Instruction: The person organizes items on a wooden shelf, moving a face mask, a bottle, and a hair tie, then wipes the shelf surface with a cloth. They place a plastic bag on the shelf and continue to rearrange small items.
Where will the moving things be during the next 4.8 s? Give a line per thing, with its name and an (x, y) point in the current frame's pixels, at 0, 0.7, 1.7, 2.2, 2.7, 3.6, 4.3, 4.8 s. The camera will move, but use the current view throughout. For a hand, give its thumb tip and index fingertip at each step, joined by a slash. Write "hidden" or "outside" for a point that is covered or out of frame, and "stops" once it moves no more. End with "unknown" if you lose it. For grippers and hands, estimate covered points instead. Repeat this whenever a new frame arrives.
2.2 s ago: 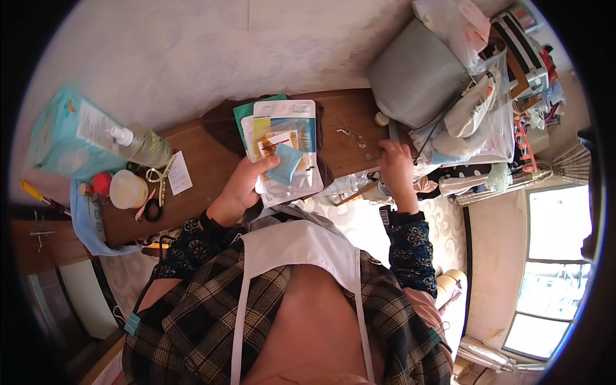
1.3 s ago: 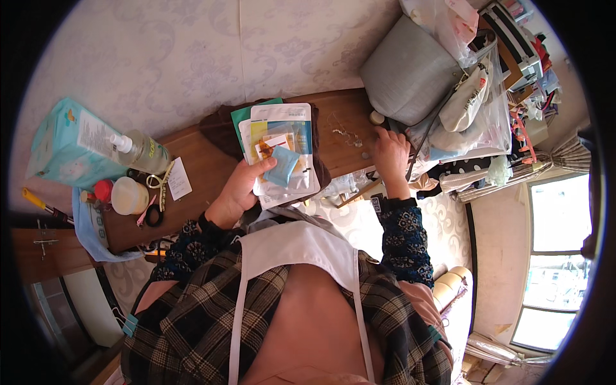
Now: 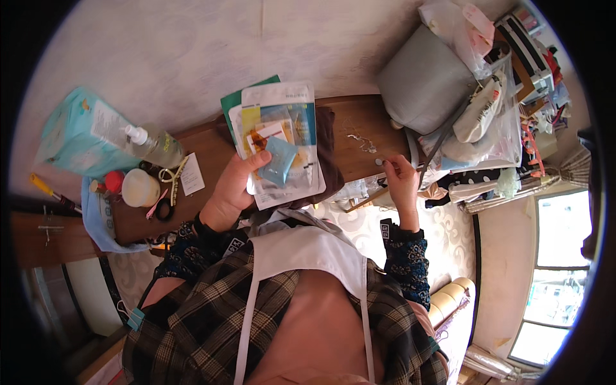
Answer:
stack of flat plastic packets: (277, 144) (229, 169) (258, 177) stops
dark brown cloth: (327, 154) (294, 131) (445, 244) hidden hidden (463, 252) (452, 240) (437, 228)
thin silver necklace: (363, 142) (363, 142) (363, 142) (363, 142) (359, 141) (365, 148) (379, 180) (233, 178)
left hand: (270, 157)/(278, 138) (240, 177)/(243, 157) (207, 163)/(189, 149) (328, 109)/(327, 109) (331, 111)/(329, 109) (331, 87)/(331, 90) (299, 83)/(312, 71) (215, 127)/(221, 123)
right hand: (387, 163)/(388, 160) (292, 169)/(292, 142) (469, 258)/(482, 233) unknown

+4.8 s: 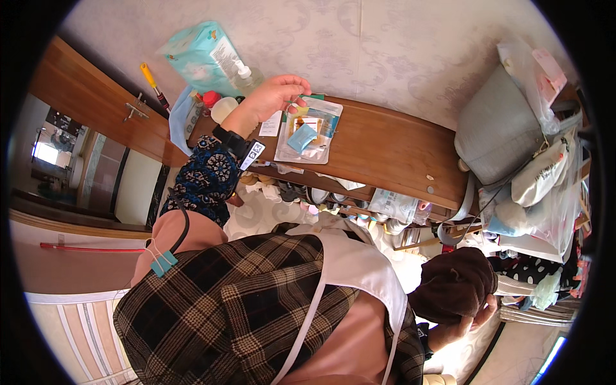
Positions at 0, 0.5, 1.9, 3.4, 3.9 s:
dark brown cloth: (454, 285) (449, 280) (459, 303) (455, 309) (467, 261)
small silver coin: (430, 190) (430, 190) (352, 109) hidden hidden
left hand: (303, 88)/(310, 88) (308, 108)/(313, 103) (349, 115)/(345, 113) (409, 170)/(408, 167) (390, 259)/(415, 211)
right hand: (474, 312)/(492, 296) (472, 308)/(490, 289) (472, 319)/(489, 308) (464, 325)/(481, 316) (473, 277)/(494, 248)

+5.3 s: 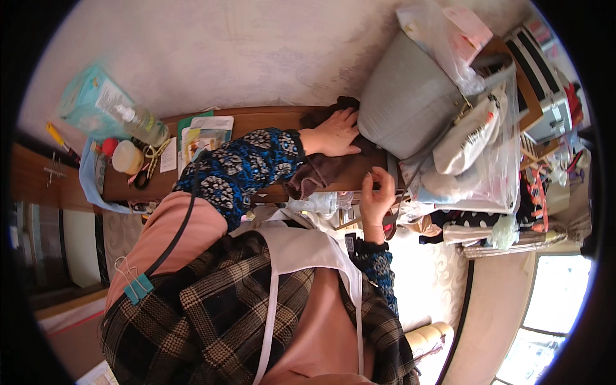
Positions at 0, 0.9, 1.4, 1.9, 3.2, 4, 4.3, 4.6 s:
dark brown cloth: (325, 154) (321, 158) (317, 156) (365, 189) (343, 173) (280, 178) (329, 155) (338, 163)
gray handbag strap: (395, 173) (395, 173) (422, 193) (412, 184) (379, 189) (281, 140) (296, 140) (290, 153)
left hand: (357, 150)/(364, 122) (339, 155)/(355, 130) (322, 145)/(334, 123) (383, 206)/(396, 183) (364, 189)/(364, 177) (283, 159)/(283, 138) (343, 151)/(332, 119) (336, 172)/(336, 144)
right hand: (368, 173)/(374, 168) (369, 203)/(357, 199) (424, 216)/(426, 200) (404, 203)/(420, 189) (399, 184)/(407, 179) stops

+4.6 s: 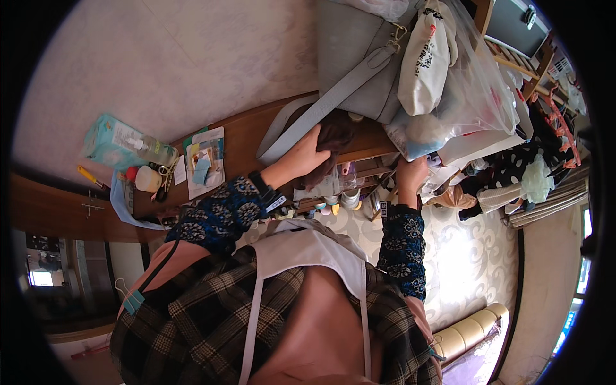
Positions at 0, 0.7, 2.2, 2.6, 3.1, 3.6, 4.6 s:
dark brown cloth: (328, 142) (366, 147) (240, 208) (239, 208) (263, 202) (262, 199) (343, 204)
gray handbag strap: (279, 144) (284, 155) (277, 160) (347, 203) (391, 199) (311, 169) (311, 169)
left hand: (328, 152)/(322, 125) (371, 169)/(379, 134) (227, 221)/(218, 192) (229, 218)/(220, 190) (254, 208)/(251, 183) (261, 205)/(255, 179) (200, 171)/(192, 166)
right hand: (405, 154)/(410, 146) (404, 150)/(411, 148) (294, 157)/(293, 154) (382, 193)/(378, 186) (413, 195)/(417, 188) (360, 222)/(360, 209) (365, 213)/(349, 195)

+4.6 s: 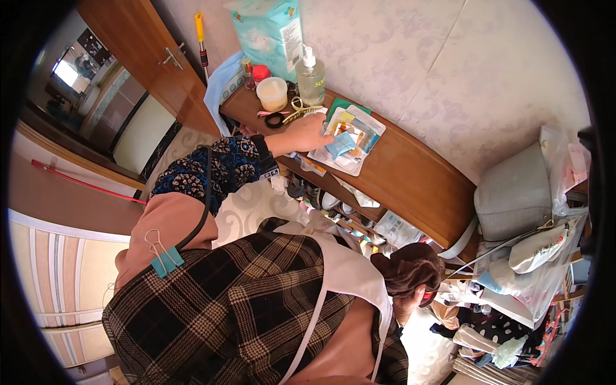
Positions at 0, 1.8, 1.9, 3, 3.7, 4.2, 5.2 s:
dark brown cloth: (409, 269) (406, 267) (408, 268) (408, 268) (400, 272) (400, 274) (394, 279)
thin silver necklace: hidden hidden hidden hidden hidden (347, 128) (418, 154)
left hand: (328, 137)/(321, 123) (329, 131)/(332, 129) (330, 135)/(333, 133) (311, 130)/(314, 124) (346, 151)/(346, 149) (355, 110)/(354, 113) (463, 119)/(466, 122)
right hand: (422, 290)/(416, 265) (419, 283)/(412, 261) (419, 282)/(411, 261) (423, 284)/(417, 261) (408, 288)/(406, 264) (411, 291)/(408, 267) (403, 296)/(401, 272)

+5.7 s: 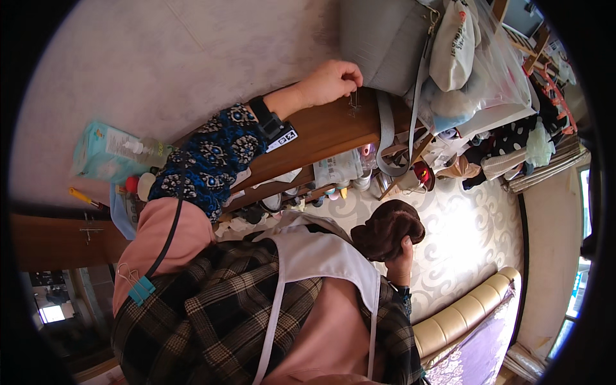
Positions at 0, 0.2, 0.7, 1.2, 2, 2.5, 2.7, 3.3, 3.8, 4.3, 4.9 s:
stack of flat plastic packets: (225, 154) (225, 154) (225, 154) (225, 154) (225, 154) (210, 153) (211, 153) (255, 128) (313, 101) (313, 101) (321, 103)
dark brown cloth: (388, 230) (390, 238) (387, 239) (388, 238) (393, 232) (397, 207) (384, 202) (386, 204) (400, 213) (404, 221) (369, 212)
left hand: (356, 86)/(359, 86) (349, 98)/(355, 94) (330, 130)/(340, 120) (345, 117)/(344, 92) (335, 90)/(336, 85) (200, 155)/(186, 155) (206, 156)/(187, 159) (251, 133)/(229, 130) (313, 102)/(285, 96) (313, 102)/(285, 97) (301, 109)/(287, 101)
right hand: (406, 239)/(393, 219) (408, 246)/(396, 227) (404, 246)/(394, 227) (406, 245)/(394, 226) (412, 236)/(397, 220) (419, 208)/(399, 194) (404, 201)/(384, 189) (404, 205)/(388, 190) (419, 216)/(402, 200) (424, 221)/(407, 207) (384, 217)/(370, 193)

